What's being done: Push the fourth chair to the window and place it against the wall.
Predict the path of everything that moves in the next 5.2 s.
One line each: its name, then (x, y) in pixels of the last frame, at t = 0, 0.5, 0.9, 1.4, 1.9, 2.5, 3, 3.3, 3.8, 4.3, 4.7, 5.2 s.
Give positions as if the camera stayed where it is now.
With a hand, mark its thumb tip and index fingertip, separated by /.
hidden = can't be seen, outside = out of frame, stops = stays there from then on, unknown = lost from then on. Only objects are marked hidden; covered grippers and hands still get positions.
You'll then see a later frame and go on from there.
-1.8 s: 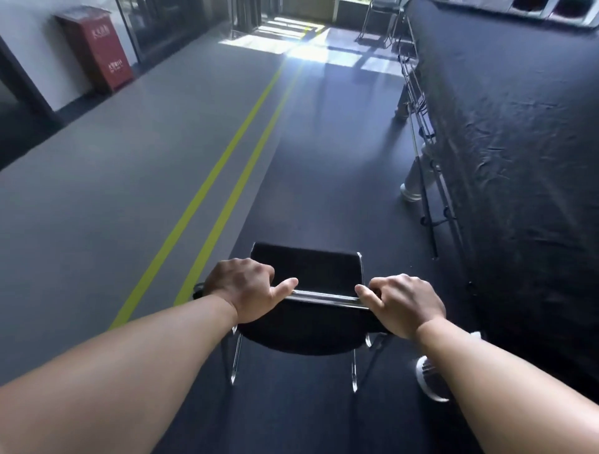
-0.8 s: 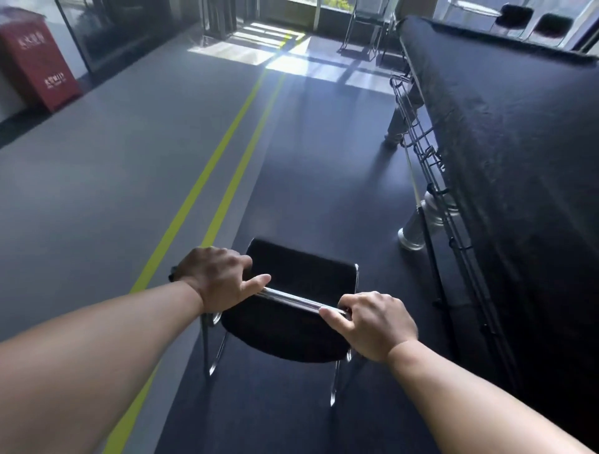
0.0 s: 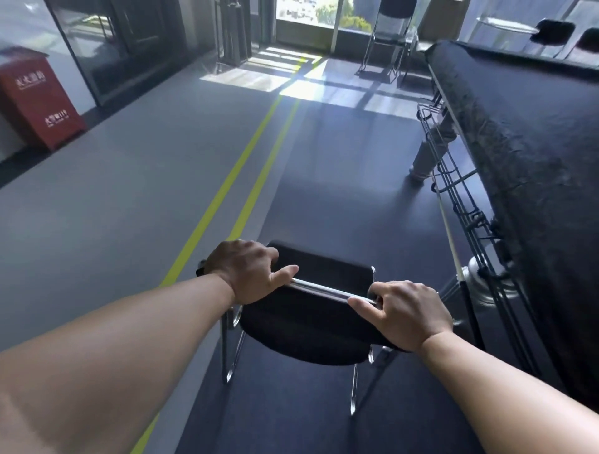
black chair with chrome frame: (307, 314) (327, 211) (322, 157) (329, 123) (346, 94) (346, 73) (345, 62) (347, 55) (354, 42) (354, 35) (354, 29) (355, 23)
left hand: (295, 268)/(268, 269) (319, 180)/(296, 188) (320, 134)/(303, 142) (328, 101)/(313, 109) (339, 74)/(325, 85) (340, 59)/(330, 67) (339, 47)/(331, 54) (342, 41)/(334, 48) (348, 31)/(340, 39) (348, 24)/(341, 31) (350, 19)/(344, 26) (352, 13)/(345, 20)
right hand: (351, 303)/(382, 308) (363, 197)/(383, 207) (356, 140)/(368, 160) (357, 108)/(368, 123) (363, 81)/(373, 94) (361, 63)/(370, 74) (358, 51)/(366, 63) (360, 44)/(368, 55) (365, 34)/(371, 44) (364, 26)/(370, 35) (366, 21)/(371, 28) (366, 16)/(371, 24)

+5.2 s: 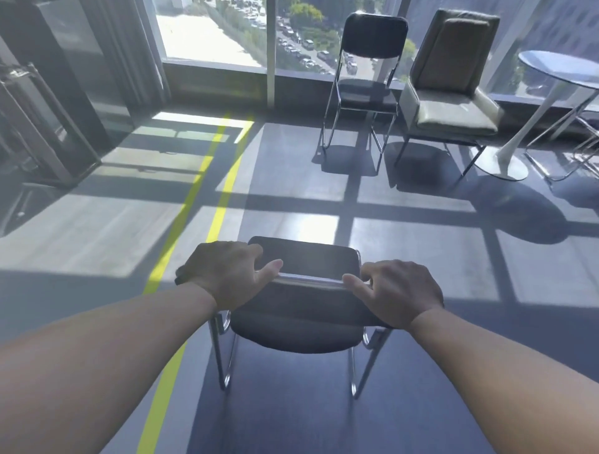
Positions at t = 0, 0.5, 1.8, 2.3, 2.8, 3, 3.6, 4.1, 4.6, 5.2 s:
black chair with chrome frame: (298, 304) (320, 213) (306, 110) (314, 85) (313, 69) (309, 62) (296, 46) (289, 34) (285, 29) (283, 22)
left hand: (276, 259)/(253, 264) (301, 186)/(281, 199) (290, 88)/(278, 98) (302, 68)/(290, 79) (304, 55)/(294, 65) (303, 47)/(292, 57) (287, 33)/(277, 41) (274, 17)/(266, 30) (283, 17)/(275, 25) (278, 12)/(270, 24)
right hand: (346, 275)/(371, 287) (358, 189)/(370, 201) (324, 89)/(335, 103) (333, 67)/(339, 80) (330, 53)/(337, 63) (327, 45)/(335, 54) (308, 30)/(316, 43) (293, 24)/(303, 32) (301, 15)/(309, 30) (297, 21)/(304, 33)

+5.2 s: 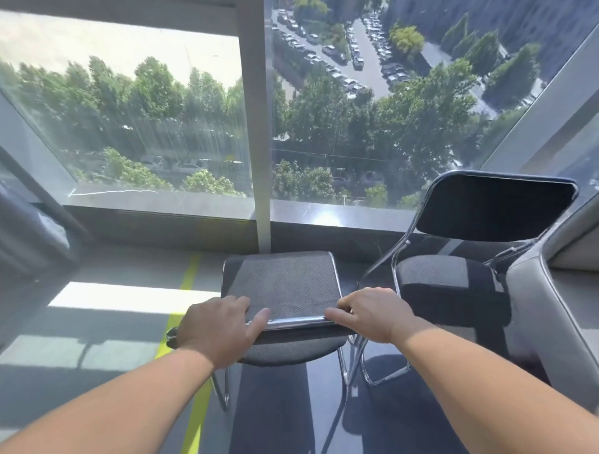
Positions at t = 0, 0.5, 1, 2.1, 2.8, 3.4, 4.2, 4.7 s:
black chair with chrome frame: (283, 314) (252, 299) (247, 276) (264, 287) (241, 277) (244, 266) (290, 245) (302, 232)
left hand: (264, 310)/(241, 317) (211, 294)/(201, 290) (213, 225)/(207, 214) (213, 264)/(182, 263) (204, 240)/(182, 220) (210, 208)/(186, 204) (268, 172)/(245, 172) (293, 157)/(274, 157)
right hand: (327, 309)/(349, 319) (265, 322)/(279, 322) (216, 289)/(222, 309) (206, 231)/(167, 211) (210, 213)/(205, 193) (253, 199)/(264, 184) (313, 171)/(333, 178) (340, 165)/(358, 175)

